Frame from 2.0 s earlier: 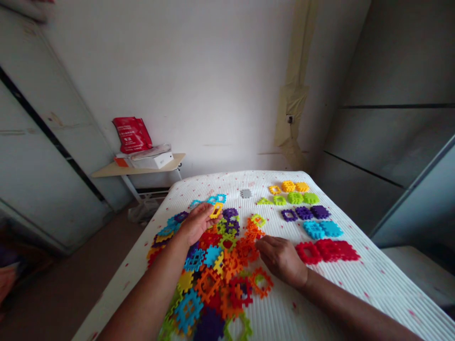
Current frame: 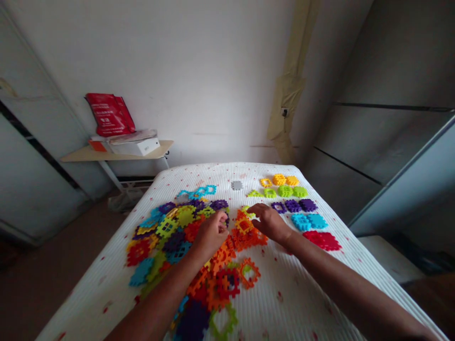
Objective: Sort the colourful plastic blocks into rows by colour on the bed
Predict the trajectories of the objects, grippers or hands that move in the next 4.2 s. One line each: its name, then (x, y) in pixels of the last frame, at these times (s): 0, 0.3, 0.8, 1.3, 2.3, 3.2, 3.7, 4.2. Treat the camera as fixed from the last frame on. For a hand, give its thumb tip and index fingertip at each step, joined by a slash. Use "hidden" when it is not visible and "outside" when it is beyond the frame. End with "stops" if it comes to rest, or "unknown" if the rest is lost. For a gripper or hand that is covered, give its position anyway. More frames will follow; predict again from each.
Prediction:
yellow open-centre square block: (244, 224) (246, 224) (250, 198) (264, 178) stops
yellow open-centre square block: hidden hidden hidden (173, 211) (173, 211) (170, 217) (169, 220) (183, 217)
left hand: (226, 230)/(228, 221) (235, 230)/(233, 233) (216, 229)/(218, 226) (185, 231)/(184, 230) (167, 226)/(169, 223) (171, 220)/(173, 216) (174, 222)/(175, 222) (181, 225)/(182, 222)
right hand: (256, 220)/(246, 214) (252, 235)/(239, 220) (253, 208)/(242, 193) (268, 183)/(261, 176) (270, 181)/(260, 174) (232, 234)/(231, 227) (233, 250)/(234, 239) (236, 238)/(233, 226)

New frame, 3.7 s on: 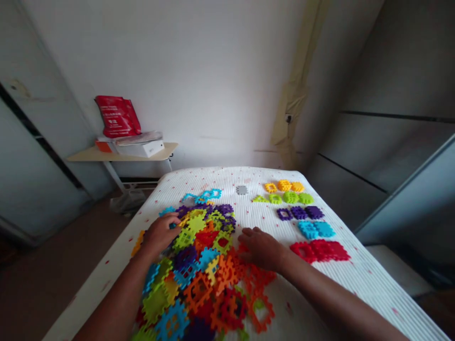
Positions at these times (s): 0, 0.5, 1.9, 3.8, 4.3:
yellow open-centre square block: (175, 224) (190, 221) (271, 183) (270, 187) (270, 187)
yellow solid square block: hidden hidden (193, 218) (197, 212) (220, 222)
left hand: (180, 226)/(181, 226) (187, 230)/(188, 227) (197, 225)/(194, 210) (188, 217)/(190, 218) (214, 220)/(210, 221)
right hand: (240, 257)/(240, 245) (244, 244)/(240, 232) (274, 188)/(268, 176) (261, 255)/(250, 247) (229, 240)/(224, 216)

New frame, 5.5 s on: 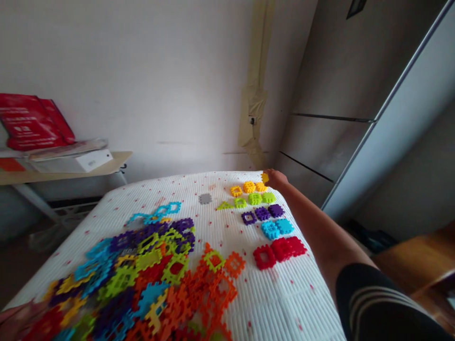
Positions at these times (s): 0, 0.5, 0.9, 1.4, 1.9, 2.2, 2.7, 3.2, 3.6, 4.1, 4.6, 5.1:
yellow solid square block: (265, 177) (259, 184) stops
light blue square frame block: (173, 207) (173, 207) (173, 207) (173, 207) (173, 207) (173, 207) (183, 209) (172, 260) (184, 294) (188, 306) (232, 251) (250, 230)
light blue cut-out block: (161, 211) (161, 211) (161, 211) (161, 211) hidden hidden hidden (165, 271) (175, 304) (180, 317) (174, 301) (164, 298)
right hand: (265, 185)/(262, 173) (264, 190)/(258, 181) (264, 192)/(257, 183) (245, 207)/(234, 196) unknown

